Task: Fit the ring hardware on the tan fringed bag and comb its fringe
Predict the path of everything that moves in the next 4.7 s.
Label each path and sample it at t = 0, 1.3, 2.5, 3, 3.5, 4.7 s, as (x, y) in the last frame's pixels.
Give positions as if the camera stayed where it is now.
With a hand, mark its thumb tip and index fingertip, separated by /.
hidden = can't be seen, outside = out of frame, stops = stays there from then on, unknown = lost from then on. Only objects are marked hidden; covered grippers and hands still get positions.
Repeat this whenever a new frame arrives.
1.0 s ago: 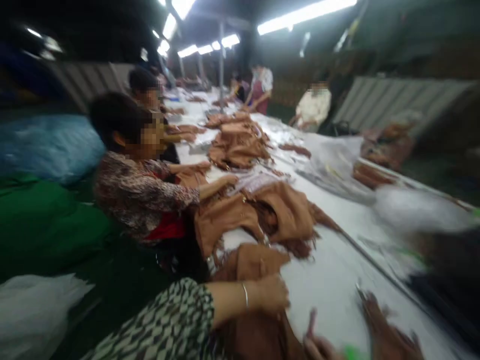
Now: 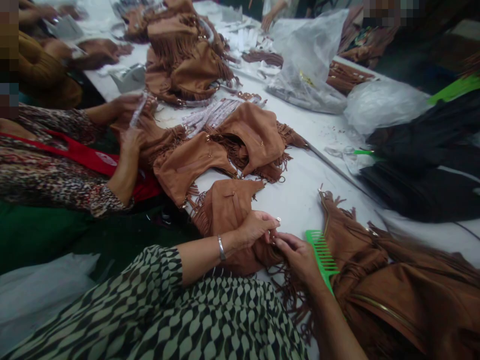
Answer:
tan fringed bag: (236, 225) (234, 222) (244, 224) (235, 233) (221, 244) (226, 236)
left hand: (281, 223)/(277, 229) (279, 227)/(276, 235) (244, 197)/(245, 200) (235, 219)/(234, 218) (233, 201)/(237, 203) (236, 186)/(239, 192)

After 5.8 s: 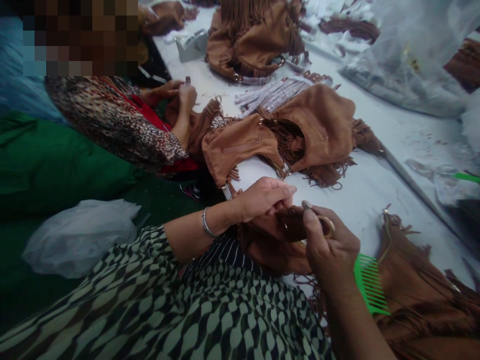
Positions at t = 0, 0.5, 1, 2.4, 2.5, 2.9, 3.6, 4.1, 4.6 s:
tan fringed bag: (276, 240) (265, 241) (258, 244) (259, 240) (259, 240) (260, 241) (258, 239) (258, 243) (263, 242)
left hand: (299, 187)/(289, 205) (287, 205)/(283, 215) (271, 208)/(274, 207) (281, 200)/(269, 207) (280, 199)/(270, 205) (277, 204)/(273, 204) (268, 203)/(265, 207) (265, 203)/(262, 206) (272, 204)/(268, 208)
right hand: (309, 213)/(303, 208) (291, 221)/(286, 211) (276, 220)/(274, 210) (277, 215)/(274, 206) (278, 216)/(274, 207) (276, 214)/(274, 208) (274, 217)/(271, 213) (273, 216)/(270, 212) (278, 219)/(274, 211)

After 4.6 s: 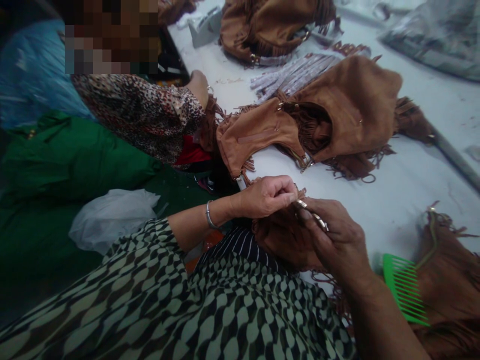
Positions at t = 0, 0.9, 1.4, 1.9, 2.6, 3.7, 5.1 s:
left hand: (297, 198)/(291, 201) (296, 195)/(292, 194) (295, 195)/(289, 201) (290, 197)/(285, 202) (293, 200)/(287, 205) (290, 188)/(283, 195) (214, 185)/(214, 184)
right hand: (303, 214)/(299, 205) (299, 209)/(295, 203) (298, 210)/(294, 205) (299, 213)/(292, 207) (296, 206)/(293, 206) (296, 199)/(293, 195) (316, 186)/(311, 188)

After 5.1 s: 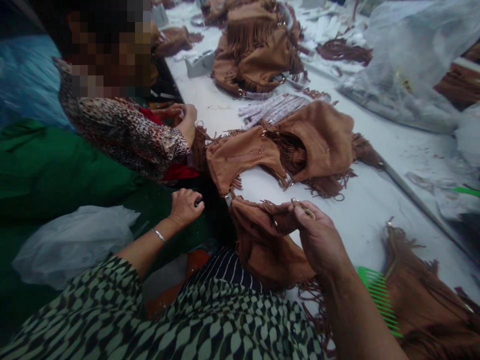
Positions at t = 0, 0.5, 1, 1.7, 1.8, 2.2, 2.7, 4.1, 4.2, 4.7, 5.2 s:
tan fringed bag: (269, 248) (281, 259) (281, 256) (275, 258) (276, 256) (267, 255) (265, 254) (262, 253) (264, 255) (262, 256) (266, 256)
left hand: (202, 203)/(202, 202) (314, 210)/(303, 217) (304, 200)/(298, 201) (297, 193)/(287, 206) (299, 196)/(287, 210) (285, 208)/(277, 218) (279, 205)/(274, 211) (272, 219)/(266, 221) (272, 222)/(267, 225) (281, 213)/(277, 215) (280, 207)/(279, 210)
right hand: (294, 206)/(290, 207) (306, 216)/(301, 218) (310, 216)/(305, 219) (306, 219)/(302, 227) (302, 219)/(298, 225) (284, 216)/(284, 227) (277, 218)/(273, 223) (273, 226)/(268, 226) (275, 224)/(270, 225) (275, 218)/(273, 223) (278, 215)/(274, 220)

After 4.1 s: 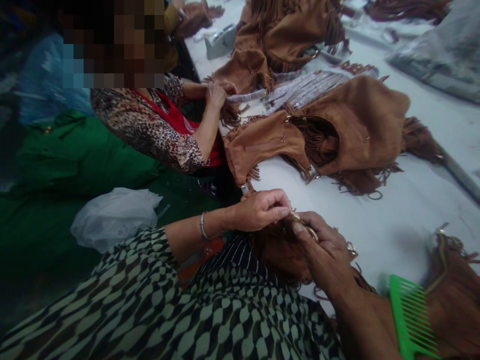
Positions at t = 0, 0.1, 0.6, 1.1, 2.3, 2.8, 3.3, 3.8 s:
tan fringed bag: (281, 250) (283, 253) (281, 252) (286, 252) (291, 249) (289, 249) (285, 245) (286, 235)
left hand: (295, 215)/(287, 216) (295, 218)/(288, 221) (307, 209)/(301, 211) (306, 203)/(304, 206) (325, 203)/(322, 210) (326, 195)/(307, 203) (241, 191)/(237, 190) (272, 219)/(270, 202)
right hand: (296, 223)/(289, 222) (299, 220)/(292, 221) (299, 214)/(295, 219) (302, 211)/(296, 216) (325, 211)/(322, 216) (315, 214)/(314, 216) (349, 218)/(345, 222) (416, 271)/(394, 262)

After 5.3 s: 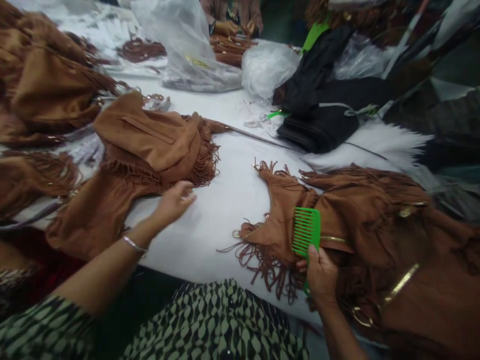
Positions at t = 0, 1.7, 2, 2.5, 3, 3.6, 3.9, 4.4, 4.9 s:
tan fringed bag: (279, 220) (252, 265) (205, 255) (242, 211) (234, 250) (228, 252) (227, 247) (230, 242) (231, 245)
green wide-tooth comb: (307, 243) hidden (288, 255) (288, 264) (300, 272) (242, 219) (244, 221) (246, 211) (243, 185)
left hand: (195, 198)/(192, 189) (253, 233)/(243, 214) (185, 207)/(184, 194) (207, 163)/(210, 156) (211, 249)/(204, 243) (237, 242)/(233, 225) (242, 236)/(239, 220) (240, 228)/(242, 217) (241, 228)/(243, 216)

